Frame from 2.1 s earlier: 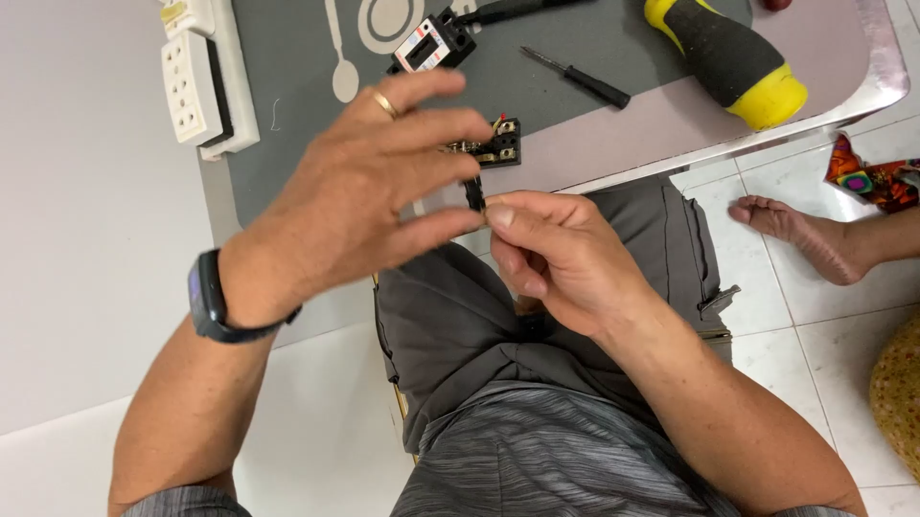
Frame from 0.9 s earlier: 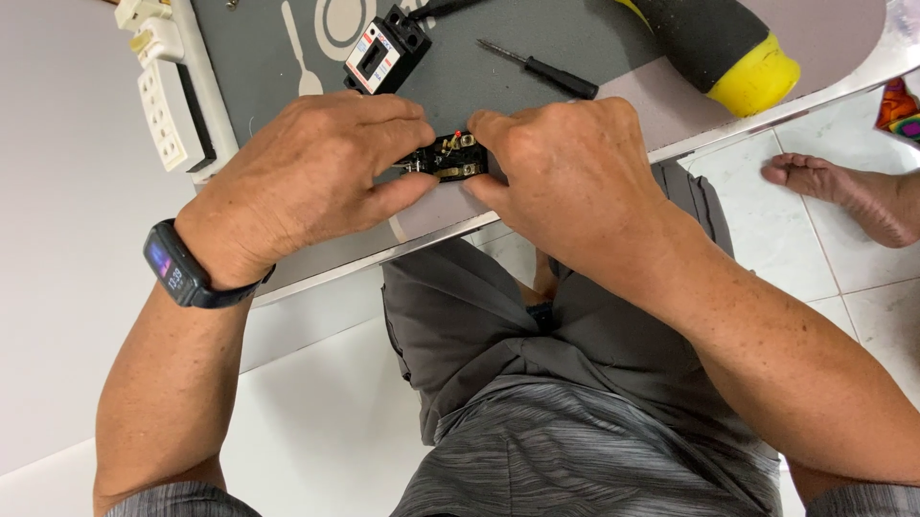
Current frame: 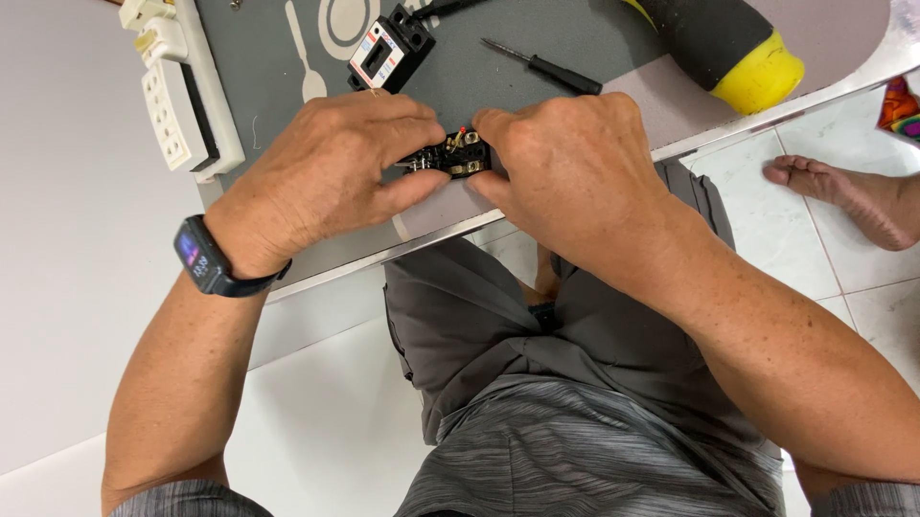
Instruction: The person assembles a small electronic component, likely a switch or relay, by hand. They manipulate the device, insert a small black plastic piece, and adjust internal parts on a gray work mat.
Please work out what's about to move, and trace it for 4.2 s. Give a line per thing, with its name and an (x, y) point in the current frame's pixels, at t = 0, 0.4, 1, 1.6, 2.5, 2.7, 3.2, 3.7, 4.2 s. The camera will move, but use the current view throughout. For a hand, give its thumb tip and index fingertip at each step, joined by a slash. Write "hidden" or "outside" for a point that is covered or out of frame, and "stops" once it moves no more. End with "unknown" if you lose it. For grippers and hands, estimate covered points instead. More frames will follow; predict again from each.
open black circuit breaker base: (447, 154) (443, 157) (426, 155) (415, 162) (424, 161) stops
left hand: (441, 178)/(445, 144) (444, 174)/(444, 142) (439, 171)/(438, 139) (412, 170)/(408, 135) (413, 169)/(413, 137) (414, 173)/(411, 135) (408, 169)/(413, 140) (403, 170)/(402, 143) (391, 175)/(397, 137)
right hand: (485, 151)/(516, 157) (479, 176)/(469, 109) (454, 165)/(447, 152) (446, 155)/(431, 149) (458, 161)/(427, 119) (459, 174)/(428, 116) (453, 162)/(430, 131) (447, 160)/(432, 146) (446, 166)/(431, 129)

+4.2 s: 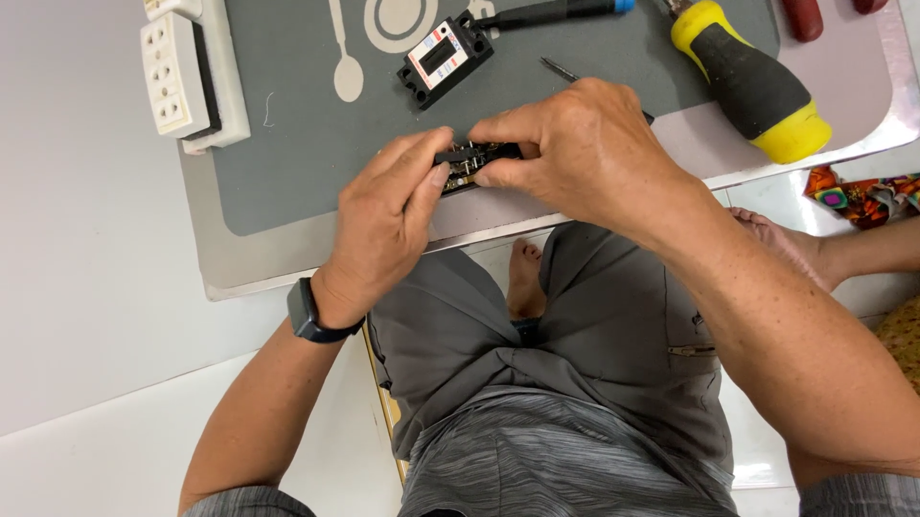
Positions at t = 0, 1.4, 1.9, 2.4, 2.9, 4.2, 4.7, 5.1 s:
left hand: (437, 169)/(447, 133) (432, 171)/(445, 146) (440, 168)/(447, 165) (443, 172)/(418, 191) (433, 165)/(432, 174) (437, 173)/(443, 133) (472, 179)/(477, 119) (460, 169)/(474, 139)
right hand: (487, 169)/(475, 132) (480, 173)/(468, 135) (482, 175)/(469, 140) (485, 177)/(473, 138) (482, 172)/(463, 153) (514, 196)/(509, 118) (551, 174)/(571, 119) (556, 176)/(571, 119)

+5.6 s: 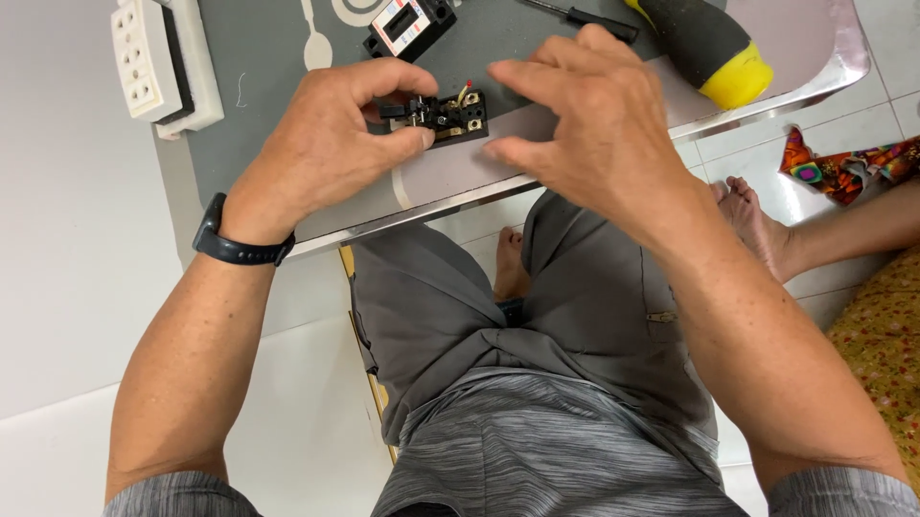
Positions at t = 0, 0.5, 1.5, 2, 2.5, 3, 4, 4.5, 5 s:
open black circuit breaker base: (440, 118) (437, 115) (406, 121) (406, 119) (399, 125) (420, 119) (410, 105) stops
small black plastic piece: (430, 112) (429, 109) (422, 116) (425, 114) (423, 114) (437, 111) (452, 147) (470, 181) (471, 178)
left hand: (425, 134)/(439, 94) (424, 130)/(437, 91) (418, 132)/(416, 99) (422, 129)/(413, 98) (416, 132)/(407, 97) (416, 129)/(412, 107) (446, 163)/(440, 137) (467, 210)/(456, 116) (465, 202)/(470, 148)
right hand: (492, 139)/(494, 67) (489, 131)/(494, 65) (433, 126)/(449, 117) (450, 116)/(434, 110) (443, 106)/(446, 109) (459, 122)/(443, 98) (484, 142)/(470, 157) (479, 181)/(485, 232) (488, 177)/(486, 214)

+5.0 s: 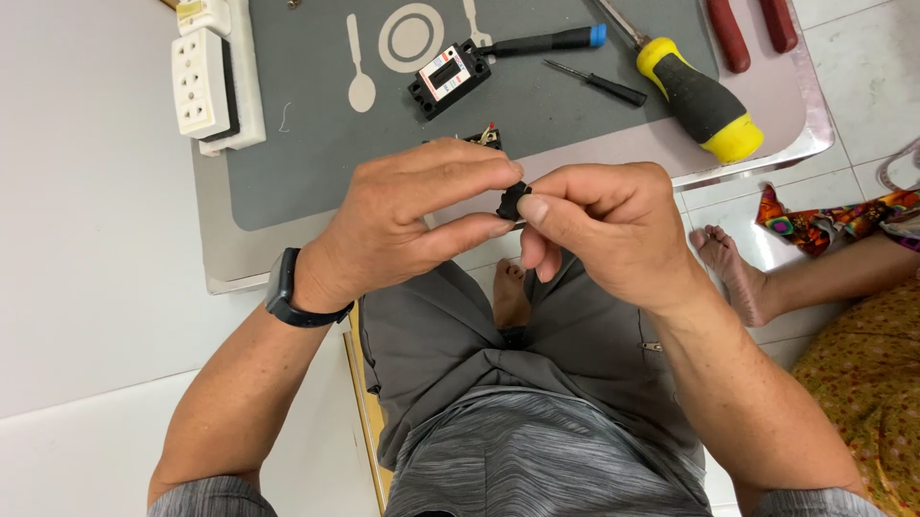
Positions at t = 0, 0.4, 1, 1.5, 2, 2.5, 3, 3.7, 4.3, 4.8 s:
open black circuit breaker base: (476, 139) (476, 139) (476, 139) (499, 142) (530, 128) (517, 135) (520, 132) (494, 120) (455, 122) (426, 131)
small black plastic piece: (512, 201) (512, 191) (456, 139) (468, 147) (489, 140) (473, 150) (476, 148) (476, 144) (469, 146) (462, 147)
left hand: (506, 221)/(516, 175) (515, 213)/(513, 166) (458, 156)/(460, 116) (466, 167)/(468, 138) (480, 154)/(489, 126) (465, 172)/(470, 142) (469, 166)/(476, 139) (473, 162)/(482, 142) (470, 160)/(472, 144) (468, 165)/(474, 150)
right hand: (525, 201)/(520, 233) (549, 198)/(518, 190) (518, 177)/(522, 107) (493, 166)/(494, 126) (496, 158)/(501, 124) (497, 157)/(503, 119) (499, 154)/(502, 120) (492, 167)/(496, 121) (491, 159)/(493, 127) (469, 156)/(466, 127)

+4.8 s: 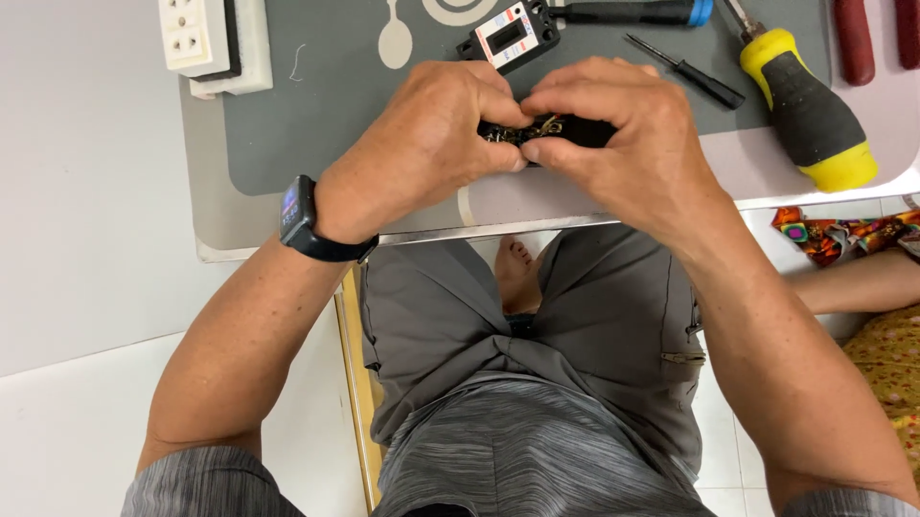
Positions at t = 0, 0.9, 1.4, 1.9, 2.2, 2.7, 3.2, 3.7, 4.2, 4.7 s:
open black circuit breaker base: (520, 136) (505, 136) (514, 145) (512, 146) (516, 145) (525, 142) (531, 143) (535, 149) (534, 147) (523, 149)
left hand: (523, 157)/(531, 139) (528, 161)/(538, 135) (488, 150)/(497, 127) (487, 145)/(502, 128) (495, 142)/(501, 135) (497, 149)/(501, 121) (524, 131)/(524, 132) (525, 128)/(521, 138) (518, 129)/(518, 147) (509, 125)/(496, 148)
right hand: (524, 146)/(528, 112) (521, 134)/(526, 131) (519, 133)/(517, 127) (524, 146)/(519, 127) (521, 153)/(525, 130) (529, 151)/(530, 129) (527, 149)/(530, 125) (604, 120)/(611, 75) (548, 160)/(558, 100) (548, 164)/(559, 94)

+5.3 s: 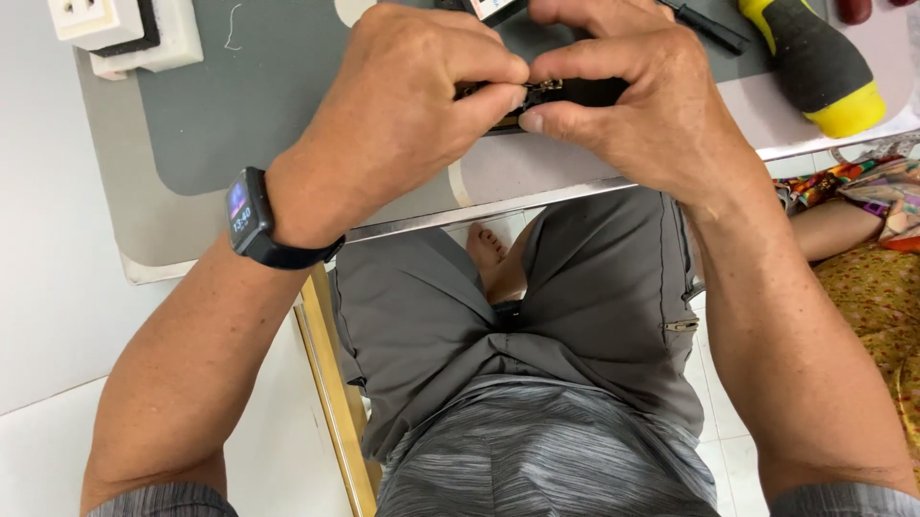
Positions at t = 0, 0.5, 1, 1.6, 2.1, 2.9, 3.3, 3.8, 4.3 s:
small black plastic piece: (530, 96) (527, 93) (524, 95) (530, 95) (539, 100) (528, 83) (524, 80) (602, 105) (626, 179)
left hand: (504, 76)/(496, 113) (509, 79)/(518, 92) (499, 83)/(510, 81) (460, 104)/(517, 84) (473, 94)/(511, 91) (480, 86)/(494, 76) (462, 89)/(494, 78) (475, 96)/(492, 46) (592, 191)/(593, 159)
right hand: (518, 116)/(525, 75) (520, 113)/(523, 75) (518, 116)/(515, 78) (518, 115)/(529, 70) (552, 107)/(537, 78) (522, 104)/(521, 59) (523, 101)/(525, 48) (603, 138)/(604, 72) (616, 214)/(647, 143)

